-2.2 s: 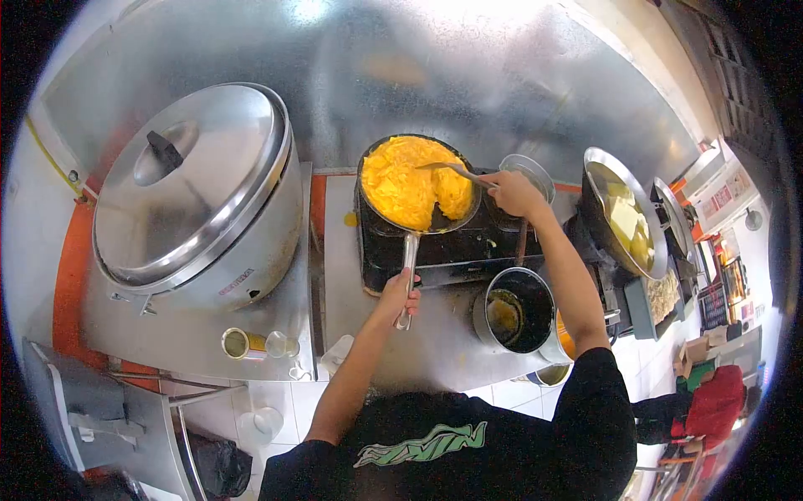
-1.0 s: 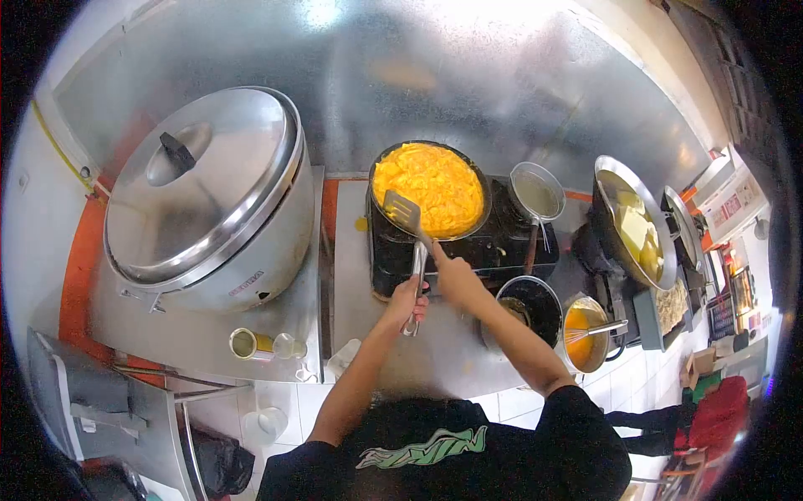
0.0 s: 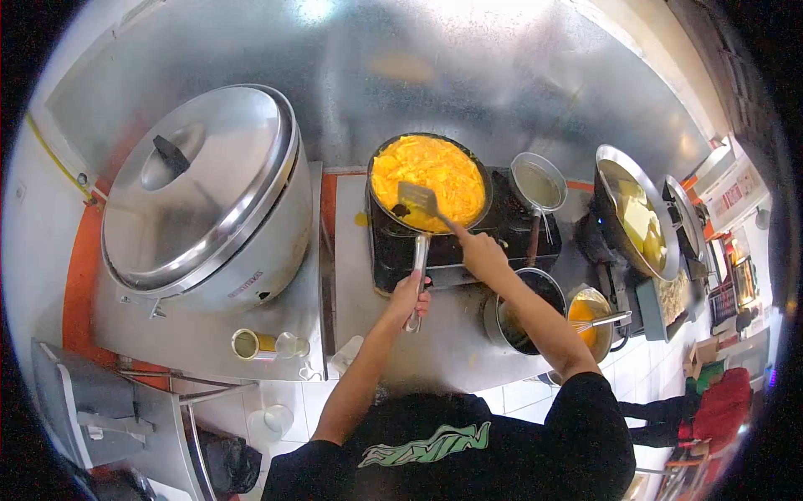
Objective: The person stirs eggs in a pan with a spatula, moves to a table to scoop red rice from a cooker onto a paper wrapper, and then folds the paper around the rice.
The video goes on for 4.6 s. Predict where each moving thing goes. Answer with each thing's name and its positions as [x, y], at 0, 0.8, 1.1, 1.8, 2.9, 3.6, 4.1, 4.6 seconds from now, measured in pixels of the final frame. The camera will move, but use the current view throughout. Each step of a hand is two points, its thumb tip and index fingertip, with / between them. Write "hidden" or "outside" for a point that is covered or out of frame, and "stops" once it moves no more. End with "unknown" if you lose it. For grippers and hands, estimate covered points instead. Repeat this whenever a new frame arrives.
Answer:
gray slotted spatula: [442, 218] [441, 209] [402, 197] [462, 188] [429, 174] [457, 204] [462, 228] [462, 228]
left hand: [416, 269]/[426, 281] [417, 269]/[426, 282] [418, 268]/[429, 281] [416, 270]/[428, 282] [418, 268]/[431, 280] [419, 268]/[431, 280] [335, 368]/[325, 362] [311, 336]/[290, 328]
right hand: [467, 246]/[453, 221] [471, 214]/[468, 205] [423, 215]/[425, 210] [472, 206]/[474, 210] [437, 196]/[439, 192] [466, 222]/[461, 210] [500, 271]/[516, 250] [495, 288]/[509, 267]

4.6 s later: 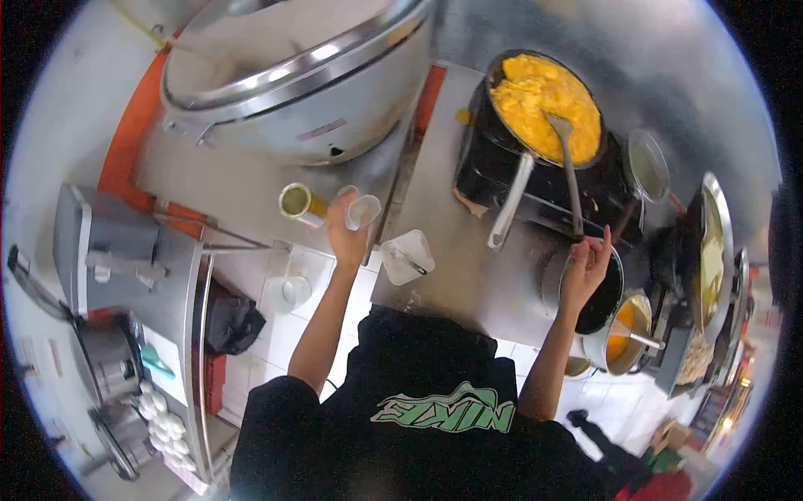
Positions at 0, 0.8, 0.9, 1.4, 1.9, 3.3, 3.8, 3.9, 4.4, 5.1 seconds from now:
gray slotted spatula: [568, 167] [568, 167] [568, 167] [568, 167] [568, 160] [554, 121] [591, 133] [585, 131] [535, 98] [516, 99]
clear plastic cup: [360, 212] [529, 62] [540, 60] [541, 43] [368, 184] [345, 198] stops
left hand: [371, 212]/[352, 196] [528, 68]/[545, 64] [542, 64]/[554, 62] [541, 52]/[554, 42] [383, 193]/[367, 176] [525, 177]/[525, 191] [515, 179]/[524, 199] [513, 179]/[522, 199] [516, 182]/[523, 202] [522, 187]/[529, 205]
right hand: [586, 243]/[606, 229] [610, 284]/[628, 275] [611, 284]/[628, 275] [606, 273]/[623, 261] [569, 202]/[584, 179] [561, 158]/[564, 139] [625, 163]/[622, 153] [626, 159]/[622, 144] [560, 130]/[559, 122] [528, 128]/[531, 121]

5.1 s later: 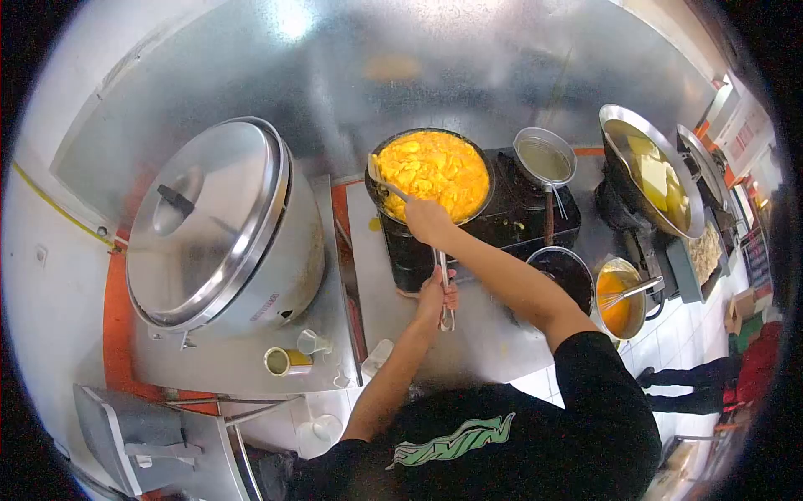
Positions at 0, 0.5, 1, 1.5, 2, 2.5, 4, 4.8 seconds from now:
gray slotted spatula: [398, 193] [445, 181] [496, 177] [477, 189] [477, 242] hidden hidden hidden
left hand: [436, 265]/[451, 274] [442, 265]/[457, 272] [442, 267]/[457, 273] [438, 273]/[454, 279] [395, 430]/[402, 431] [482, 500]/[491, 492] unknown
right hand: [414, 216]/[415, 207] [461, 209]/[464, 189] [505, 196]/[502, 202] [483, 221]/[488, 207] [488, 244]/[493, 219] outside outside outside

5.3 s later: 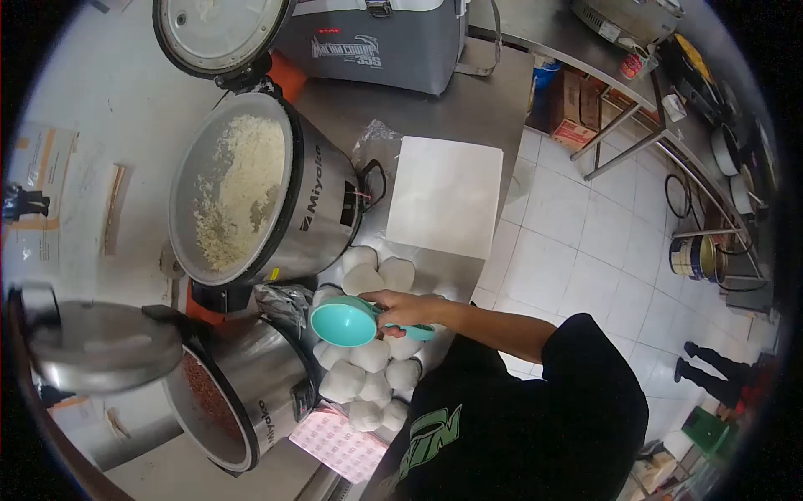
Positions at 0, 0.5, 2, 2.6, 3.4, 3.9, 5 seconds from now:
teal rice scoop: [364, 324] hidden [199, 390] [243, 419] [240, 419] [235, 427] [235, 412]
steel rice cooker lid with black handle: [98, 344] hidden [121, 251] stops

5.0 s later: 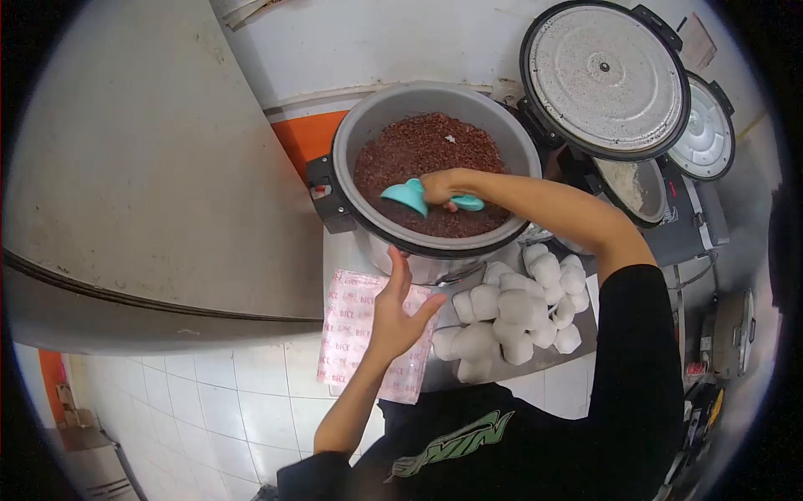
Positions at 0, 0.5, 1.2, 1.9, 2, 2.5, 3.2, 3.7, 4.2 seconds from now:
teal rice scoop: [423, 197] [428, 182] [433, 216] [431, 334] [416, 347] [387, 338] [528, 283] stops
pink-printed paper wrapper sheet: [371, 336] [371, 336] [371, 336] [371, 336] [371, 336] [371, 336] [371, 336] [376, 337] [372, 354]
portion of red rice: hidden hidden [424, 231] [393, 329] [386, 344] [379, 344] [371, 345] [371, 341] [369, 363]
left hand: [442, 300]/[387, 250] [465, 282]/[406, 237] [460, 283]/[404, 241] [363, 376]/[326, 348] [361, 379]/[327, 349] [357, 386]/[330, 350] [345, 391]/[344, 380] [337, 363]/[339, 356] [322, 382]/[323, 377]
right hand: [434, 202]/[442, 210] [445, 192]/[450, 185] [462, 226]/[467, 225] [414, 361]/[421, 361] [404, 367]/[407, 367] [373, 365]/[386, 336] [513, 314]/[533, 292] [416, 367]/[417, 360] [414, 391]/[412, 388]

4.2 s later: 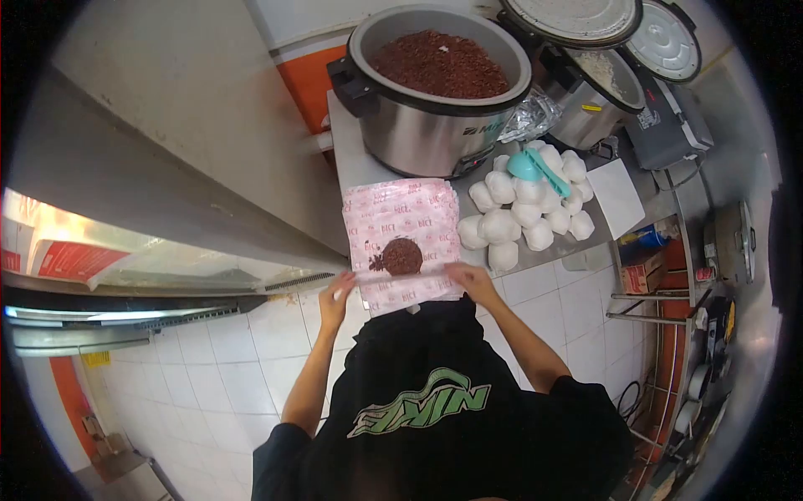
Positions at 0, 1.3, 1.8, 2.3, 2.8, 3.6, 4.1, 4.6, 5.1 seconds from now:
steel rice cooker lid with black handle: [572, 15] [572, 15] [572, 15] [572, 15] [572, 15] [572, 15] [572, 15] [572, 15] outside
pink-printed paper wrapper sheet: [401, 254] [400, 249] [403, 260] [406, 261] [399, 256] [403, 261] [413, 256] [430, 229] [384, 237]
left hand: [355, 288]/[356, 283] [419, 292]/[410, 258] [401, 279]/[402, 260] [380, 274]/[386, 264] [383, 254]/[385, 246] [386, 258]/[384, 252] [428, 256]/[411, 243] [439, 219]/[440, 212] [372, 227]/[383, 216]
right hand: [452, 277]/[449, 275] [420, 246]/[405, 232] [425, 273]/[410, 256] [433, 276]/[433, 270] [429, 259]/[432, 247] [431, 270]/[432, 268] [436, 279]/[436, 267] [450, 239]/[454, 222] [637, 8]/[626, 10]

